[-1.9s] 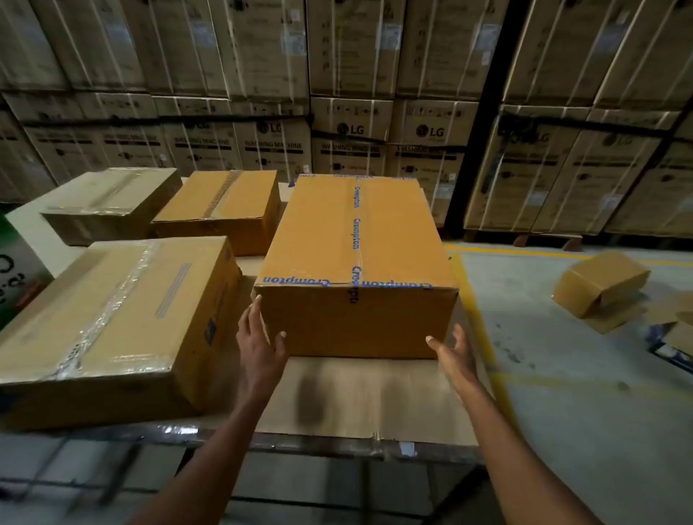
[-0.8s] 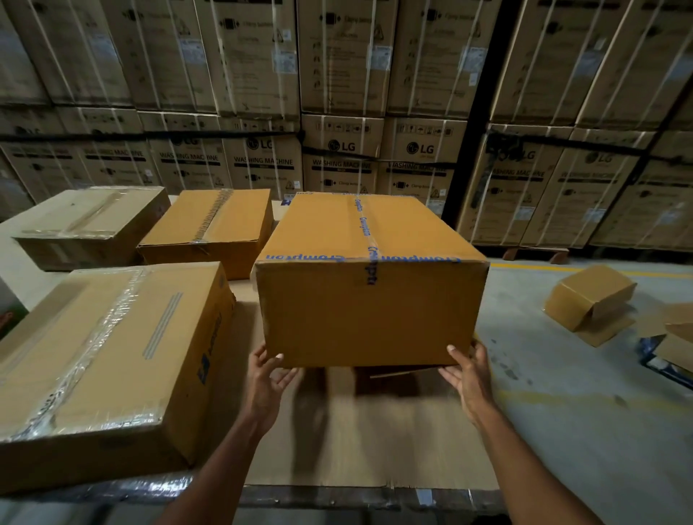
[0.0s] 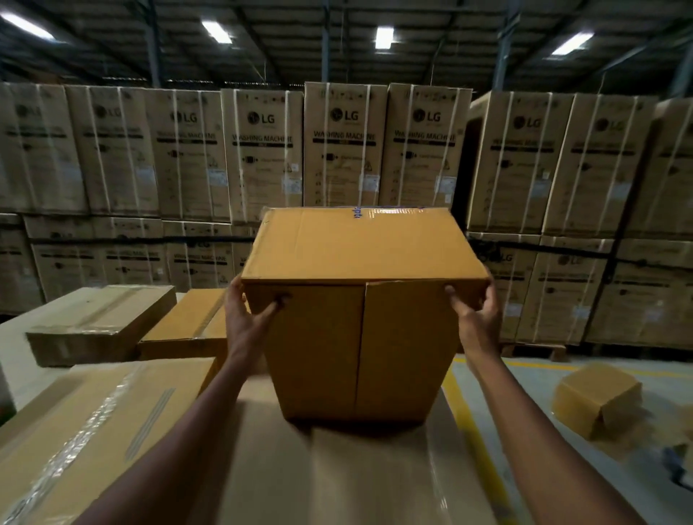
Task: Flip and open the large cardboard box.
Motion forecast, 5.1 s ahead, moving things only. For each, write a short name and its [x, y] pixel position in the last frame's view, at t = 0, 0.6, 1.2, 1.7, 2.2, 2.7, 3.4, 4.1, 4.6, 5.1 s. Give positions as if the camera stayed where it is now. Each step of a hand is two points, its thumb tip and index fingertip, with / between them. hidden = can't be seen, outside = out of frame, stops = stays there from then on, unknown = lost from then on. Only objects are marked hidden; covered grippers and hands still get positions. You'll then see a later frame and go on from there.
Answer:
large orange-brown cardboard box: [364, 312] [367, 353] [364, 350] [363, 339] [369, 412] [369, 411] [409, 463] [416, 473] [420, 478] [419, 480]
left hand: [287, 299]/[251, 272] [300, 304]/[257, 275] [307, 422]/[272, 396] [298, 393]/[267, 371] [293, 398]/[280, 380] [285, 418]/[281, 402] [304, 474]/[301, 449] [308, 486]/[310, 463] [307, 495]/[303, 466] [306, 495]/[300, 469]
right hand: [447, 282]/[476, 268] [440, 295]/[477, 279] [421, 412]/[449, 392] [421, 395]/[455, 383] [432, 394]/[452, 384] [446, 424]/[466, 407] [518, 489]/[526, 454] [526, 501]/[537, 468] [531, 506]/[540, 471] [530, 506]/[541, 472]

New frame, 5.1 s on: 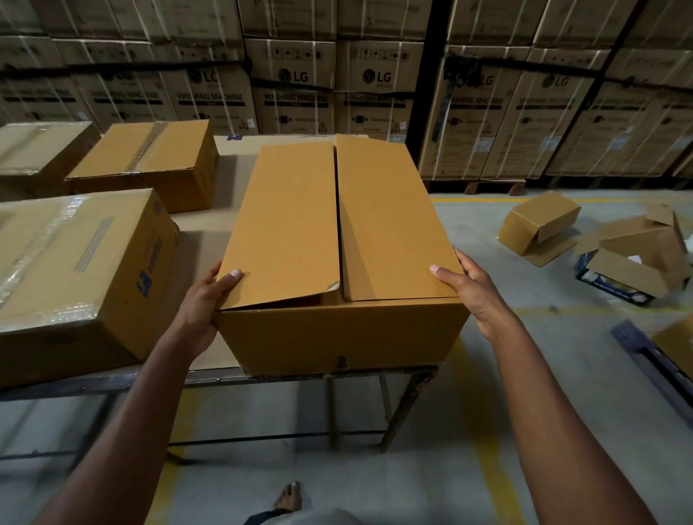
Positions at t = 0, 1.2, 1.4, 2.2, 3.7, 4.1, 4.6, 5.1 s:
large orange-brown cardboard box: [341, 258] [336, 254] [333, 251] [294, 243] [345, 253] [347, 251] [345, 257] [344, 258]
left hand: [239, 274]/[236, 260] [354, 284]/[352, 231] [328, 258]/[339, 228] [91, 277]/[87, 263] [473, 174]/[450, 133] [523, 256]/[517, 238] [429, 265]/[426, 258] [333, 231]/[321, 231]
right hand: [431, 266]/[449, 246] [317, 173]/[321, 180] [307, 157]/[312, 162] [116, 249]/[134, 231] [451, 125]/[439, 124] [574, 180]/[558, 180] [518, 280]/[515, 280] [446, 235]/[437, 224]

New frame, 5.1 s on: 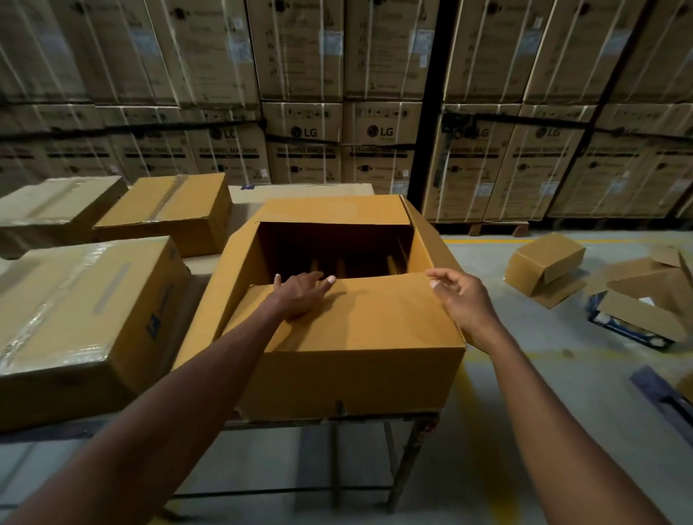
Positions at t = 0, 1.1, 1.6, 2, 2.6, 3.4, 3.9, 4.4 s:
large orange-brown cardboard box: [341, 303] [340, 328] [327, 338] [331, 327] [339, 321] [338, 306] [336, 282] [338, 278]
left hand: [331, 277]/[321, 276] [238, 263]/[227, 284] [274, 405]/[271, 369] [296, 388]/[294, 344] [310, 326]/[325, 310] [312, 248]/[304, 228] [304, 203]/[297, 171] [303, 214]/[302, 187]
right hand: [435, 282]/[427, 271] [484, 248]/[445, 270] [367, 385]/[366, 342] [359, 386]/[366, 338] [354, 330]/[363, 306] [350, 252]/[357, 231] [353, 204]/[356, 174] [356, 215]/[355, 189]

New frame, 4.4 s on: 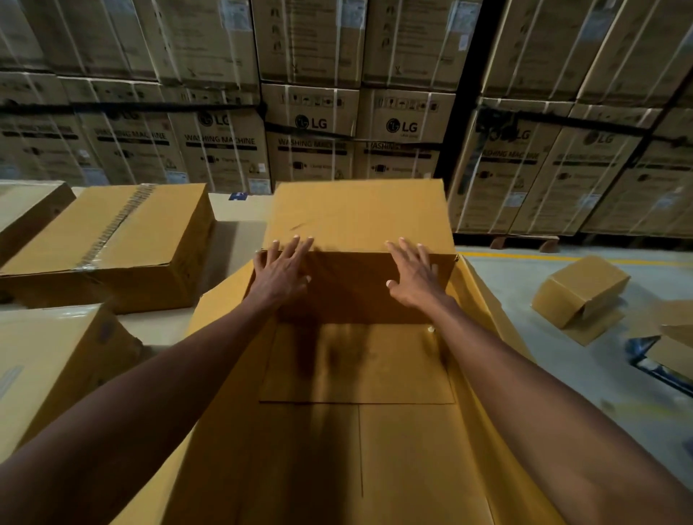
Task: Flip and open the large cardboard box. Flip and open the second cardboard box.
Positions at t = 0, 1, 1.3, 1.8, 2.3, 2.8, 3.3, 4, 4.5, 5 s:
large orange-brown cardboard box: [355, 363] [362, 417] stops
tan cardboard box with blue logo: [49, 368] [49, 368] [49, 368] [49, 368] [49, 368] [49, 368] [125, 401] [140, 381] [113, 305] [132, 367]
left hand: [310, 278]/[309, 236] [310, 389]/[301, 352] [295, 517]/[283, 460] outside outside outside outside outside outside outside
right hand: [391, 283]/[390, 241] [412, 411]/[419, 358] outside/[451, 454] outside outside outside outside outside outside outside

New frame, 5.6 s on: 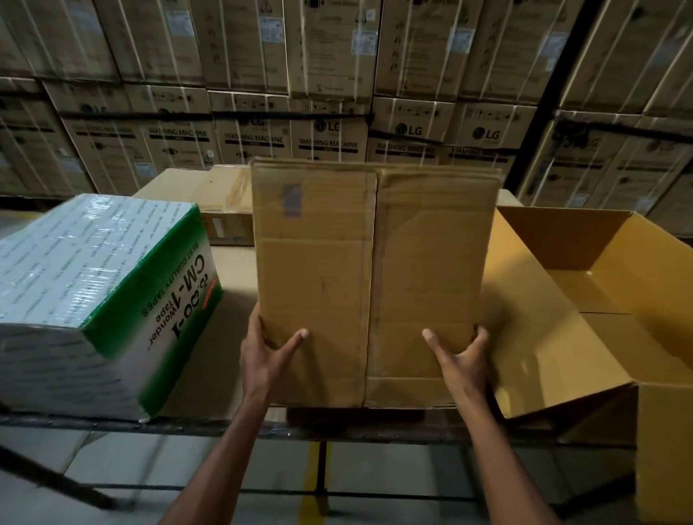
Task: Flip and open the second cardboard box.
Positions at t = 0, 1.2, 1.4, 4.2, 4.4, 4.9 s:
tan cardboard box with blue logo: [374, 287] [356, 331] [360, 328] hidden [359, 329] [358, 334]
left hand: [309, 332]/[264, 300] [368, 319]/[358, 306] [375, 311]/[367, 303] unknown
right hand: [423, 329]/[471, 325] [351, 373]/[364, 340] [355, 377]/[360, 343] [294, 333]/[287, 326] [342, 331]/[335, 323] [377, 329]/[386, 312]

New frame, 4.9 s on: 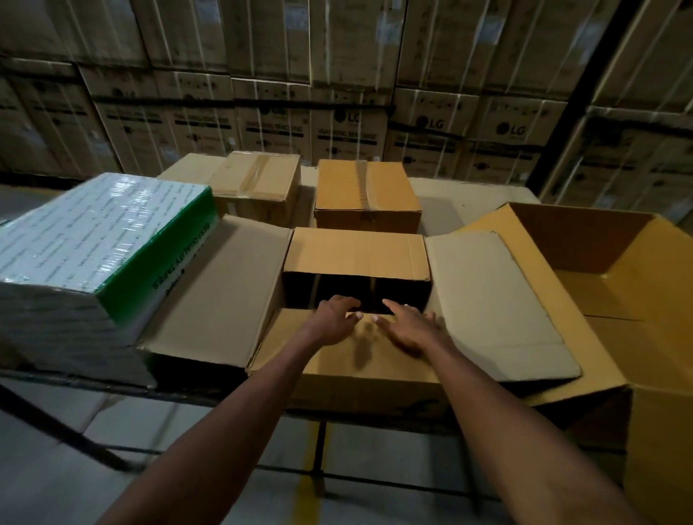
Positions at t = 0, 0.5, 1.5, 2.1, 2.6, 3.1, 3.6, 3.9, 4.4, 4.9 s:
tan cardboard box with blue logo: [355, 319] [360, 322] [350, 351] [353, 340] [356, 325] [357, 308] [358, 322] stops
left hand: [360, 315]/[357, 304] [349, 286]/[350, 263] [336, 398]/[339, 370] [349, 335]/[342, 323] [344, 291]/[334, 271] [342, 243]/[329, 211] [347, 252]/[340, 226] [346, 260]/[338, 246] [306, 321]/[301, 308] [242, 358]/[237, 349]
right hand: [374, 316]/[386, 301] [390, 271]/[391, 268] [354, 402]/[357, 379] [356, 335]/[363, 315] [364, 298]/[374, 266] [366, 249]/[377, 212] [370, 251]/[374, 226] [369, 258]/[376, 238] [399, 320]/[398, 308] [452, 377]/[452, 360]

